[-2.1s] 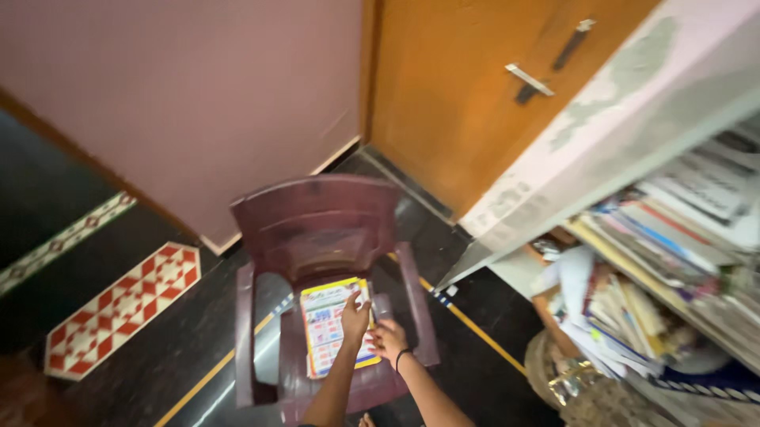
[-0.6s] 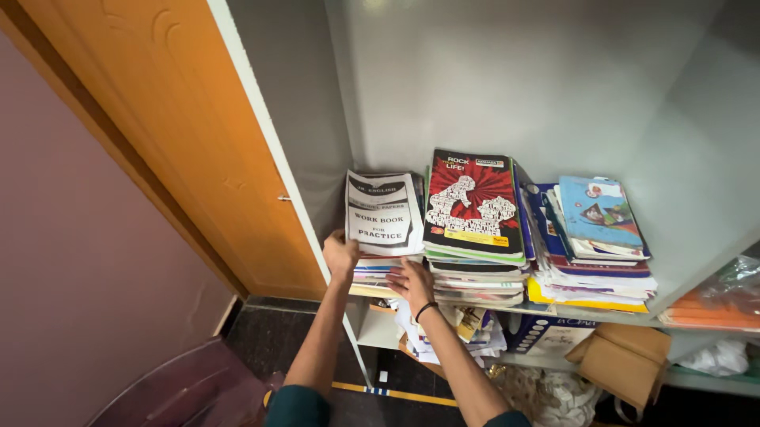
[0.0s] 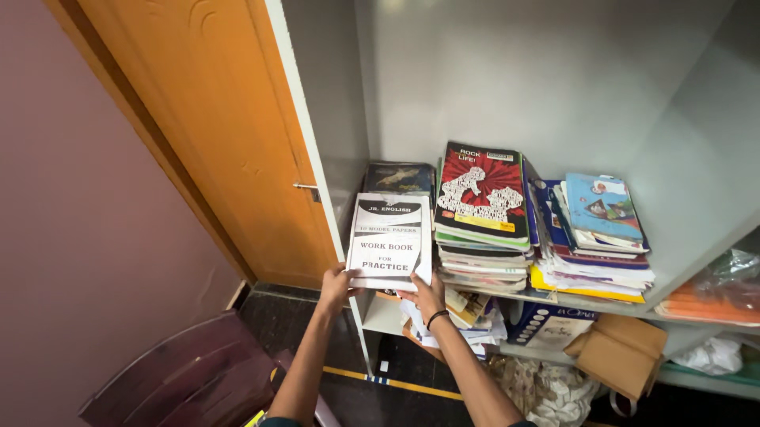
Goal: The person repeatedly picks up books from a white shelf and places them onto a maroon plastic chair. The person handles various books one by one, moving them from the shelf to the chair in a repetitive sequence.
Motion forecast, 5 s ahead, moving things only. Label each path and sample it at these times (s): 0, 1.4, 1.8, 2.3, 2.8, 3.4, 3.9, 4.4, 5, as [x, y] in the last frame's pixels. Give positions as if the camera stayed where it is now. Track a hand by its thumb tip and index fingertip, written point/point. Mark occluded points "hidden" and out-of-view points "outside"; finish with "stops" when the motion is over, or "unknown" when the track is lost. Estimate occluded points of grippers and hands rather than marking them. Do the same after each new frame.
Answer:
black and white English workbook: [388, 242] outside outside outside outside stops
dark blue and yellow book: [398, 179] [398, 179] [398, 179] [398, 179] [398, 179] [398, 179] [398, 179] [401, 198] [388, 233]
left hand: [355, 271]/[357, 265] outside outside outside [242, 394]/[244, 392] [353, 259]/[354, 258] [376, 224]/[360, 226] [370, 230]/[365, 227] [356, 257]/[356, 255]
right hand: [414, 274]/[414, 269] outside outside outside [263, 388]/[267, 395] [373, 261]/[365, 273] [422, 251]/[414, 262] [422, 248]/[415, 255] [410, 268]/[409, 266]

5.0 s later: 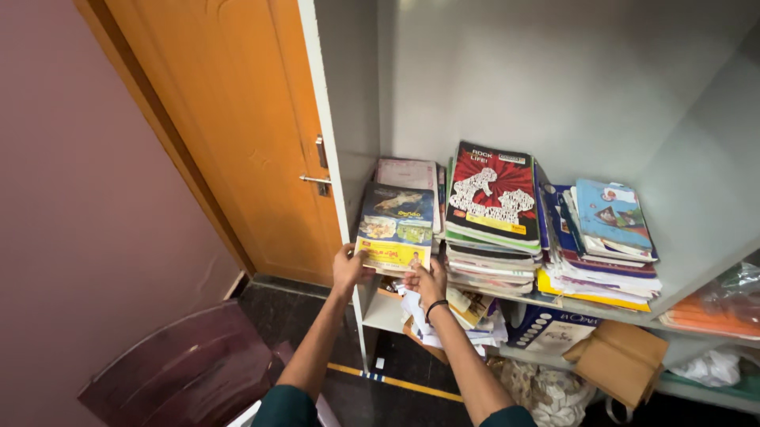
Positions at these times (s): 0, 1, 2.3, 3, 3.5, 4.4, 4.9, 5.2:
dark blue and yellow book: [395, 228] [310, 355] outside outside stops
white book with pink border: [407, 174] [407, 174] [407, 174] [407, 174] [407, 174] [410, 190] [397, 215] [389, 230]
left hand: [364, 250]/[363, 249] [270, 392]/[275, 386] outside [274, 363]/[269, 360] [369, 237]/[362, 228] [398, 210]/[373, 209] [368, 233]/[367, 232] [360, 258]/[357, 251]
right hand: [416, 263]/[415, 261] [323, 398]/[324, 394] outside [296, 378]/[299, 370] [390, 292]/[387, 284] [416, 263]/[415, 259] [430, 240]/[423, 243] [415, 264]/[417, 259]

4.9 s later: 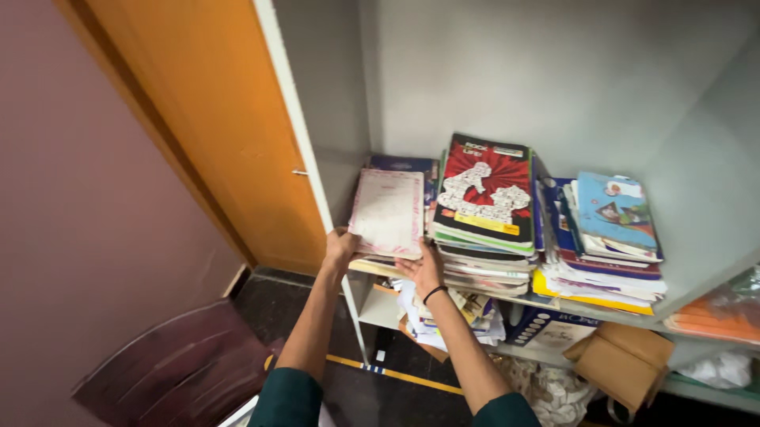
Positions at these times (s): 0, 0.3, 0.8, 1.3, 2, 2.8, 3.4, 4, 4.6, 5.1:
white book with pink border: [387, 213] [378, 230] [355, 289] [249, 360] outside outside stops
purple illustrated notebook: [401, 165] [401, 165] [401, 165] [401, 165] [401, 165] [401, 165] [401, 165] [401, 165] [386, 199] [377, 223]
left hand: [357, 234]/[356, 232] [347, 260]/[345, 253] [313, 332]/[314, 318] [226, 419]/[225, 404] outside outside [268, 319]/[272, 314] [351, 232]/[342, 229] [352, 231]/[344, 223] [336, 257]/[335, 256]
right hand: [421, 241]/[415, 243] [405, 266]/[407, 260] [379, 338]/[385, 329] [293, 393]/[297, 383] outside outside [300, 323]/[295, 327] [384, 259]/[376, 261] [407, 249]/[401, 251] [400, 253]/[403, 251]

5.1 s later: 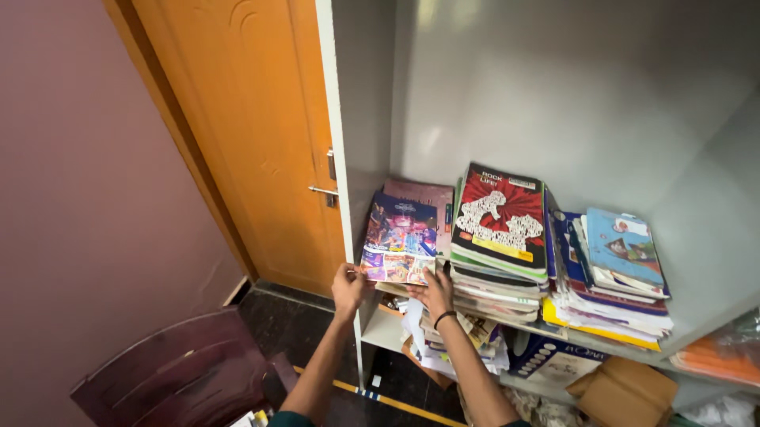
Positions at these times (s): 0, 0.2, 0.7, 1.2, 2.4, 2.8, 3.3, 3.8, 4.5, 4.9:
purple illustrated notebook: [400, 240] [396, 255] [390, 299] [278, 376] outside outside stops
pink Marvel textbook: [424, 197] [424, 197] [424, 197] [424, 197] [424, 197] [424, 197] [424, 197] [424, 197] [424, 197] [414, 215]
left hand: [362, 271]/[361, 270] [360, 282]/[360, 277] [351, 332]/[351, 322] [248, 425]/[246, 414] outside outside [245, 423]/[241, 411] [309, 329]/[309, 320] [378, 240]/[370, 243] [377, 239]/[372, 241]
right hand: [424, 270]/[425, 268] [418, 287]/[418, 280] [405, 343]/[411, 331] [307, 407]/[308, 395] outside outside [284, 417]/[283, 414] [343, 330]/[338, 326] [443, 269]/[445, 259] [445, 266]/[440, 265]

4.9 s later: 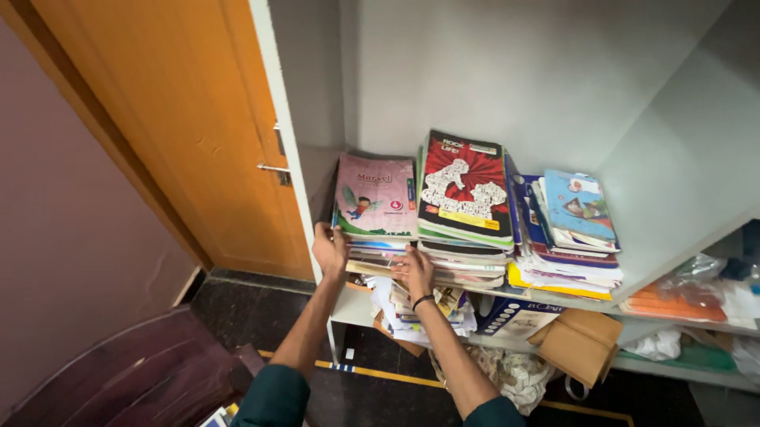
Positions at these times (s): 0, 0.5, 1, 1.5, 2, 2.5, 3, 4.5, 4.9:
pink Marvel textbook: [375, 197] [364, 228] [363, 270] [314, 322] [192, 408] outside outside outside outside
left hand: [337, 226]/[332, 228] [315, 262]/[316, 257] [313, 310]/[314, 302] [255, 379]/[260, 365] outside outside outside [250, 314]/[254, 308] [318, 273]/[314, 266]
right hand: [409, 249]/[404, 248] [395, 267]/[395, 264] [392, 325]/[394, 313] [346, 382]/[351, 363] [245, 419]/[248, 403] outside outside [284, 315]/[281, 310] [359, 280]/[364, 267]

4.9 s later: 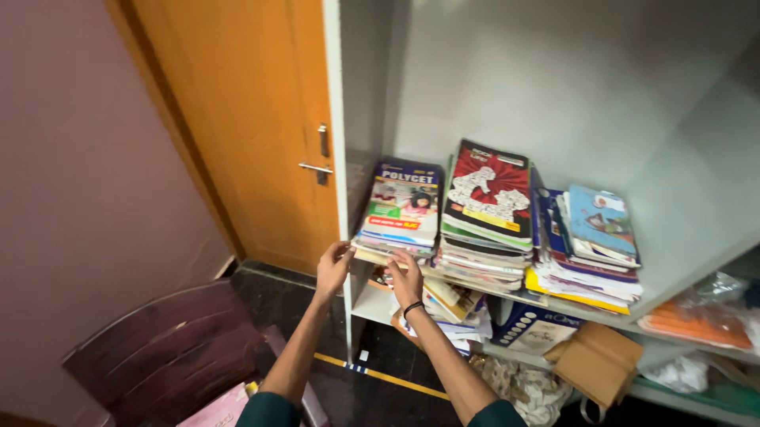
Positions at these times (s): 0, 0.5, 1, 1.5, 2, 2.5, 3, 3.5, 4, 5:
POLYCET guide book: [401, 205] [401, 205] [408, 202] [397, 229] [392, 262] [352, 302] [229, 370] [183, 426] outside outside
left hand: [352, 250]/[349, 245] [383, 216]/[368, 210] [380, 222]/[373, 221] [365, 255]/[359, 249] [363, 297]/[361, 288] [322, 348]/[320, 333] outside/[209, 419] outside outside [201, 371]/[200, 363]
right hand: [389, 260]/[394, 250] [412, 244]/[445, 231] [414, 245]/[442, 235] [427, 261]/[438, 265] [413, 294]/[424, 285] [375, 343]/[388, 330] [271, 395]/[281, 380] outside/[235, 417] outside [261, 371]/[257, 367]

